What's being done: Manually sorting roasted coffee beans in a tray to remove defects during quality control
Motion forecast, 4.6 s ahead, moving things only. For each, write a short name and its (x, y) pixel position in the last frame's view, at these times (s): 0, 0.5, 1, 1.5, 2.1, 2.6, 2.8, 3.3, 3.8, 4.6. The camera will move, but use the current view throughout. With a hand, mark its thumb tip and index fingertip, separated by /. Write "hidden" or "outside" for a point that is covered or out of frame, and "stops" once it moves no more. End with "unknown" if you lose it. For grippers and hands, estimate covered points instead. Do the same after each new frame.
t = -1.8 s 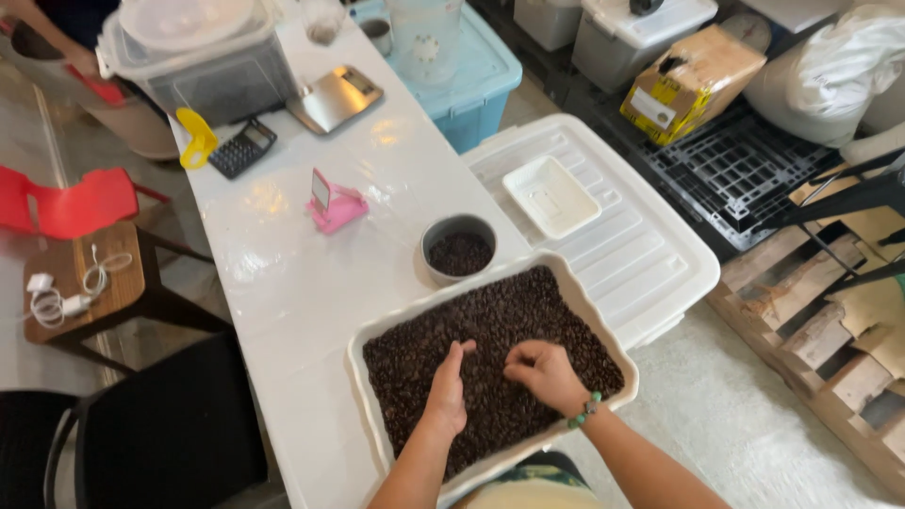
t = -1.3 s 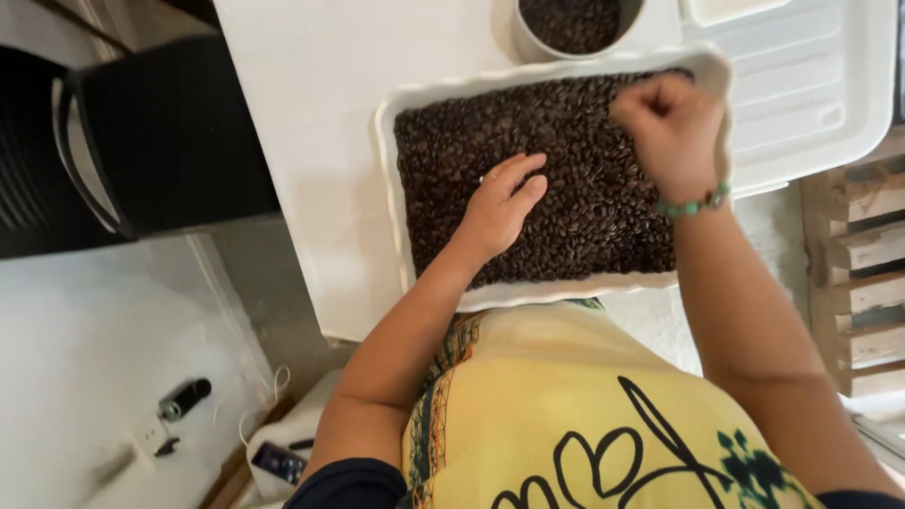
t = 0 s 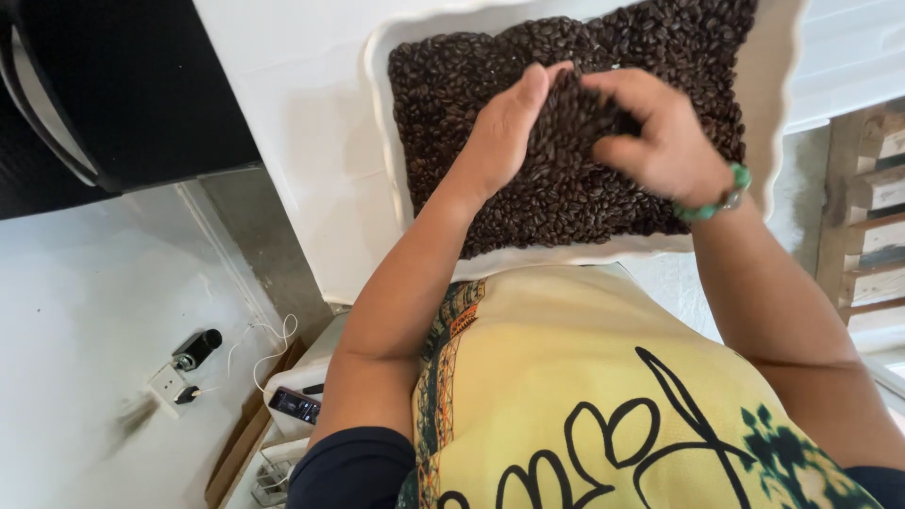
roasted coffee beans: (566, 130) (568, 125) (563, 129) (565, 132) (577, 142) (568, 145) (565, 140) (570, 141) (572, 149) (565, 143)
left hand: (536, 78)/(572, 70) (562, 154)/(542, 85) (550, 156)/(521, 79) (517, 145)/(519, 82) (511, 154)/(499, 115) (500, 137)/(493, 105) (502, 129)/(496, 101) (520, 124)/(518, 99) (490, 169)/(477, 141) (498, 122)/(509, 121)
right hand: (595, 141)/(577, 86) (580, 173)/(568, 116) (590, 159)/(584, 94) (610, 120)/(603, 78) (671, 163)/(693, 100) (600, 145)/(590, 114) (579, 144)/(567, 109) (584, 143)/(571, 109) (630, 228)/(666, 141) (608, 190)/(623, 113)

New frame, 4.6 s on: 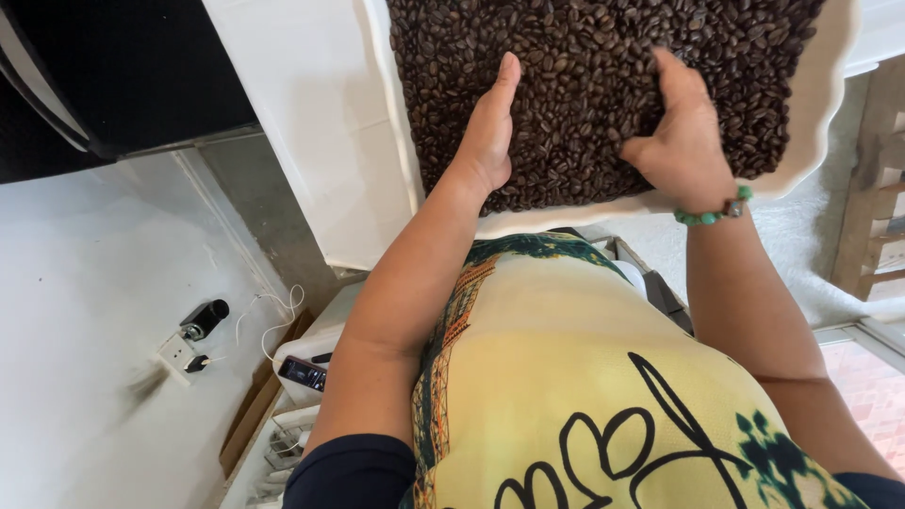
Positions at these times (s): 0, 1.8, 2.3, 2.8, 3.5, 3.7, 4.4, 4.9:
roasted coffee beans: (587, 88) (579, 77) (575, 88) (594, 83) (595, 84) (596, 85) (586, 58) (593, 59)
left hand: (512, 60)/(523, 65) (527, 43)/(547, 48) (525, 48)/(540, 48) (528, 45)/(574, 67) (514, 38)/(524, 46) (510, 36)/(535, 42) (501, 23)/(514, 38) (502, 24)/(517, 38)

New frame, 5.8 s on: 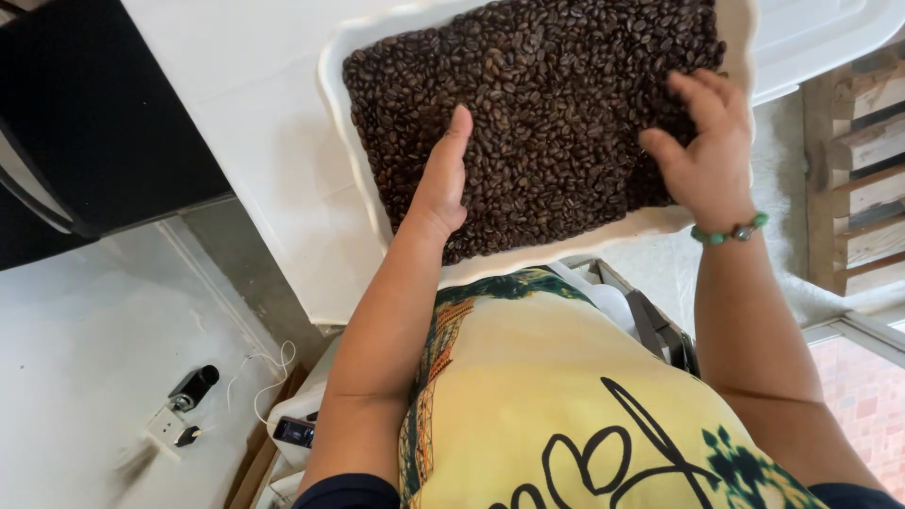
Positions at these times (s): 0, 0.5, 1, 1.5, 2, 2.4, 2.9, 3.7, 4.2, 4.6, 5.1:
roasted coffee beans: (537, 120) (532, 121) (533, 122) (527, 125) (522, 134) (520, 134) (517, 135) (527, 142) stops
left hand: (459, 114)/(463, 119) (478, 134)/(467, 100) (456, 60)/(478, 52) (443, 64)/(471, 72) (460, 60)/(523, 71) (460, 61)/(534, 76) (464, 62)/(542, 80) (440, 81)/(456, 65) (441, 64)/(478, 74) stops
right hand: (643, 136)/(668, 81) (631, 76)/(625, 33) (517, 109)/(509, 71) (555, 163)/(562, 111) (571, 143)/(575, 120) (576, 146)/(578, 138) (541, 141)/(541, 127) (598, 166)/(619, 113) (597, 151)/(606, 97) (545, 95)/(550, 82) (630, 118)/(625, 115)

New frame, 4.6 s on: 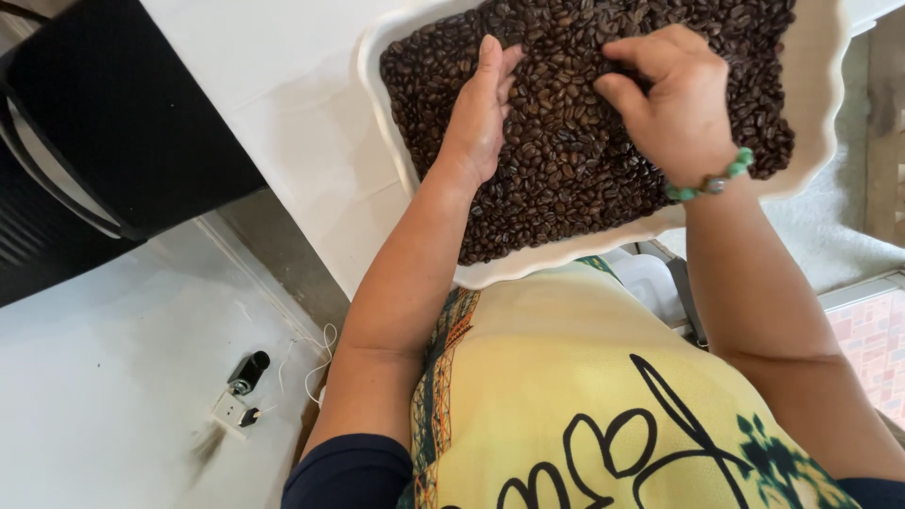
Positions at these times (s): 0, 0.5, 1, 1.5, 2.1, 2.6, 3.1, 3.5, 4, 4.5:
roasted coffee beans: (577, 116) (581, 119) (577, 122) (580, 117) (579, 117) (580, 116) (581, 109) (584, 99) (565, 104) (572, 102)
left hand: (484, 46)/(520, 47) (483, 51)/(513, 49) (485, 49)/(515, 57) (483, 43)/(516, 58) (481, 42)/(514, 59) (482, 38)/(514, 59) (478, 41)/(512, 58) (479, 39)/(512, 59) (474, 41)/(517, 60) (464, 35)/(519, 57)
right hand: (601, 70)/(608, 54) (696, 85)/(691, 82) (625, 103)/(622, 85) (726, 85)/(736, 43) (705, 78)/(707, 37) (682, 71)/(675, 62) (707, 39)/(697, 55) (680, 31)/(671, 46) outside (569, 29)/(572, 45)

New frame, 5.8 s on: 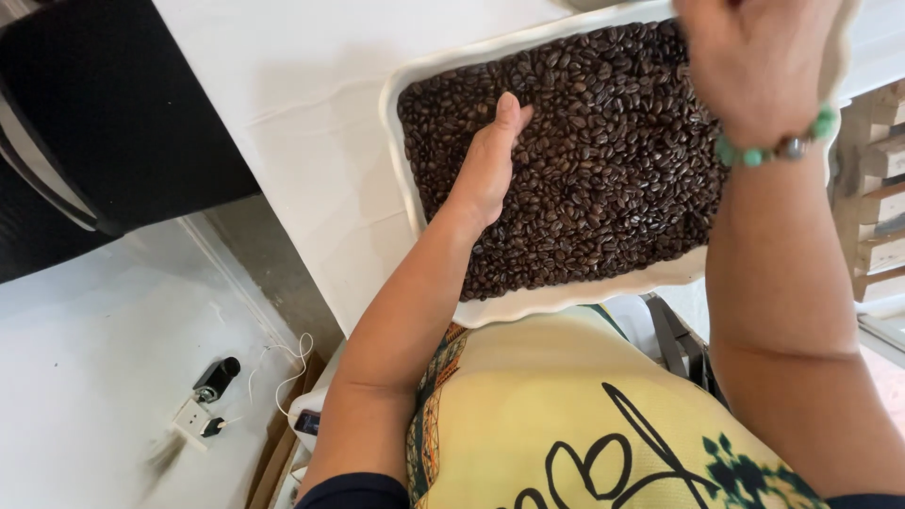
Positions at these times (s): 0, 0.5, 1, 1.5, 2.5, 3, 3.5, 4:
roasted coffee beans: (573, 156) (591, 147) (588, 146) (589, 151) (587, 160) (577, 171) (592, 160) (595, 162)
left hand: (501, 99)/(529, 108) (495, 91)/(545, 92) (497, 84)/(540, 96) (494, 90)/(495, 87) (505, 88)/(504, 88) (514, 85)/(519, 77) (524, 83)/(516, 74) (520, 80)/(506, 75)
right hand: (673, 3)/(686, 50) (558, 138)/(551, 89) (583, 177)/(565, 133) (613, 120)/(603, 96) (640, 180)/(668, 88) (635, 188)/(660, 114) (605, 186)/(601, 155) (631, 111)/(626, 76)

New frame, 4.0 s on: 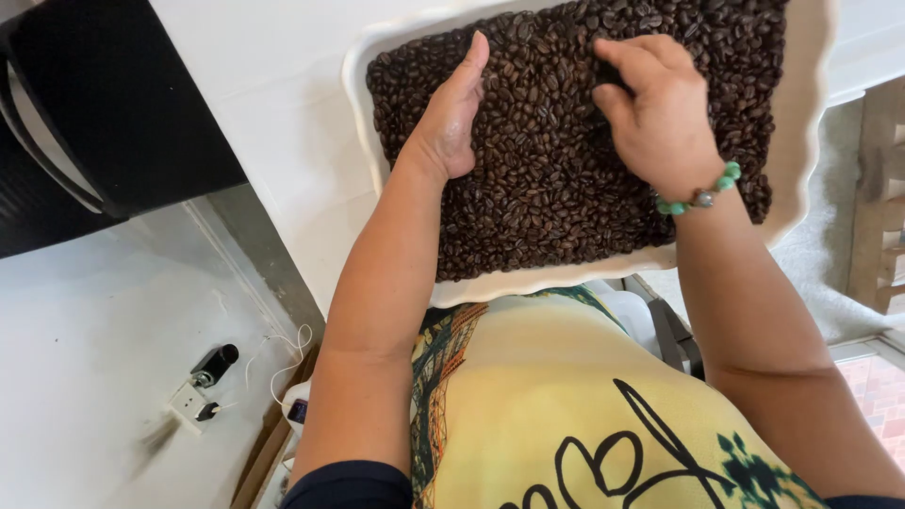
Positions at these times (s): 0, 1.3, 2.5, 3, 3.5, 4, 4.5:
left hand: (480, 44)/(483, 52) (469, 50)/(518, 68) (463, 46)/(540, 63) (468, 46)/(538, 64) (462, 44)/(528, 52) (467, 52)/(532, 62) (483, 60)/(530, 66)
right hand: (605, 85)/(599, 48) (627, 143)/(620, 116) (581, 82)/(569, 71) (556, 80)/(559, 73) outside/(635, 34) unknown

